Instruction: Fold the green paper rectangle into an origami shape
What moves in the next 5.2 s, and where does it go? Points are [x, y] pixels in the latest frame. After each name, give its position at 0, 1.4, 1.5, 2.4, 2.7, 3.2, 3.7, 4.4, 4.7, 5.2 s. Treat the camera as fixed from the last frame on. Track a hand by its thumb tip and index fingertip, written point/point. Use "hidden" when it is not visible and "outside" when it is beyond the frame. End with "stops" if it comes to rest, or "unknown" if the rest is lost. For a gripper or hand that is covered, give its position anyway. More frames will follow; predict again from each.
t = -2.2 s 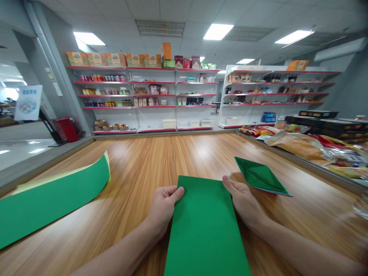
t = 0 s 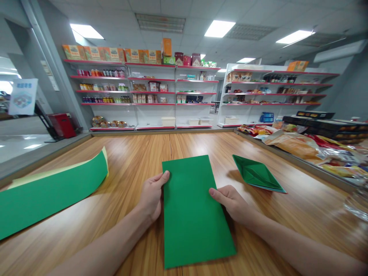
folded green paper rectangle: [192, 205] [197, 182] [198, 182] [201, 180] [200, 180] [192, 168] [190, 164] [189, 164] [189, 161] [189, 165]
left hand: [173, 173]/[174, 174] [182, 183]/[183, 194] [183, 183]/[184, 194] [186, 189]/[186, 202] [186, 189]/[186, 200] [181, 182]/[181, 193] [178, 179]/[177, 190] [178, 177]/[172, 189] stops
right hand: [211, 191]/[217, 212] [212, 182]/[213, 198] [213, 181]/[212, 197] [216, 178]/[215, 192] [216, 178]/[215, 191] [212, 182]/[216, 208] [210, 185]/[213, 207] [206, 191]/[217, 214] [204, 186]/[219, 208] [211, 190]/[220, 217]

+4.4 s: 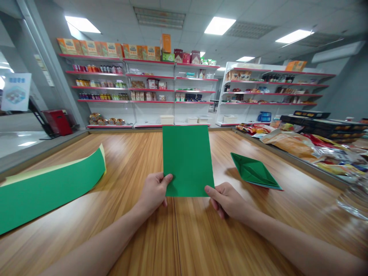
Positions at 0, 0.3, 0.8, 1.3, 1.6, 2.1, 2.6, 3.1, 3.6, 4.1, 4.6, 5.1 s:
folded green paper rectangle: [187, 161] [188, 158] [187, 162] [187, 162] [186, 161] [187, 162] [190, 165] [192, 167] [193, 170] [195, 171] [199, 175] [192, 189]
left hand: [177, 175]/[171, 186] [176, 175]/[172, 186] [176, 175]/[172, 187] [175, 175]/[172, 187] [175, 175]/[172, 187] [176, 175]/[171, 189] [178, 177]/[172, 190] [179, 179]/[174, 192] [180, 180]/[173, 194] [181, 182]/[175, 196] [182, 185]/[175, 199] [177, 181]/[175, 195]
right hand: [205, 187]/[215, 210] [203, 183]/[217, 205] [209, 187]/[218, 213] [206, 189]/[219, 211] [206, 190]/[221, 212] [209, 191]/[223, 214] [210, 187]/[222, 210] [211, 184]/[222, 208] [212, 184]/[224, 209] [215, 179]/[223, 204] [214, 178]/[219, 196] [210, 182]/[222, 201]

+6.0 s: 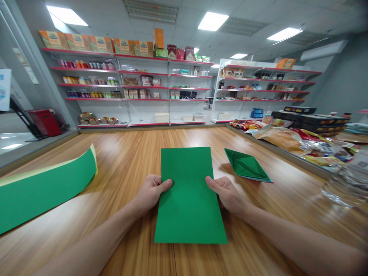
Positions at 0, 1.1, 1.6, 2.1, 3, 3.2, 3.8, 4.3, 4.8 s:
folded green paper rectangle: [189, 191] [189, 199] [189, 219] [188, 219] [191, 223] [191, 224] [187, 223] [185, 222] [194, 235]
left hand: [175, 182]/[175, 194] [176, 186]/[172, 200] [173, 179]/[170, 193] [172, 177]/[169, 193] [178, 181]/[167, 198] [177, 181]/[169, 197] [174, 179]/[167, 195] [173, 179]/[167, 195] [188, 205]/[188, 178]
right hand: [207, 178]/[218, 199] [207, 175]/[216, 196] [206, 177]/[212, 195] [205, 177]/[210, 194] [211, 170]/[218, 189] [213, 168]/[221, 189] [212, 172]/[218, 193] [205, 179]/[214, 199] [195, 193]/[212, 211]

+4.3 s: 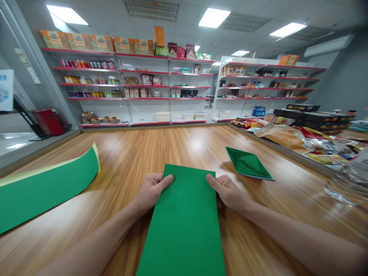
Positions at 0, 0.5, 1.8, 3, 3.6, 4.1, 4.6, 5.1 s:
folded green paper rectangle: [186, 219] [196, 231] [173, 226] [177, 230] [175, 231] stops
left hand: [174, 177]/[169, 193] [190, 202]/[190, 176] [202, 240]/[199, 190] [208, 261]/[204, 198] unknown
right hand: [207, 176]/[216, 197] [196, 191]/[213, 208] [204, 214]/[198, 206] [207, 193]/[204, 189] [211, 229]/[208, 221] [210, 209]/[208, 205] [209, 206]/[206, 200] [208, 205]/[205, 197]

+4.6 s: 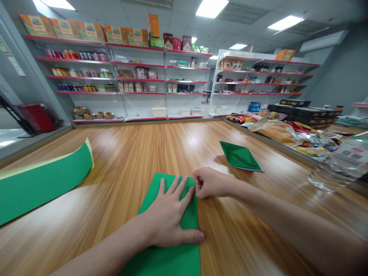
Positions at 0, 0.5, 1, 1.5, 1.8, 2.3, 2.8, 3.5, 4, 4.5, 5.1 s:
left hand: [205, 241]/[198, 186] [204, 245]/[199, 189] [201, 252]/[196, 185] [196, 249]/[198, 186] [196, 251]/[197, 187] [195, 254]/[199, 188] [193, 253]/[197, 188] unknown
right hand: [202, 196]/[199, 190] [201, 195]/[198, 188] [202, 193]/[203, 187] [202, 198]/[204, 191] [205, 181]/[208, 178] [201, 206]/[206, 202] [203, 198]/[206, 192] [202, 185]/[207, 180] [198, 222]/[208, 217] [201, 217]/[206, 208] [203, 201]/[205, 194]

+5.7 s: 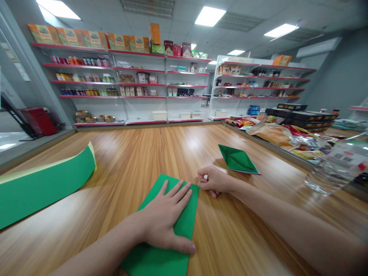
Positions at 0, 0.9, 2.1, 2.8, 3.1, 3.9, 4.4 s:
right hand: [200, 187]/[205, 183] [197, 233]/[202, 231] [199, 231]/[202, 227] [198, 220]/[203, 213] [200, 213]/[204, 205] [199, 198]/[203, 194] [198, 186]/[205, 184]

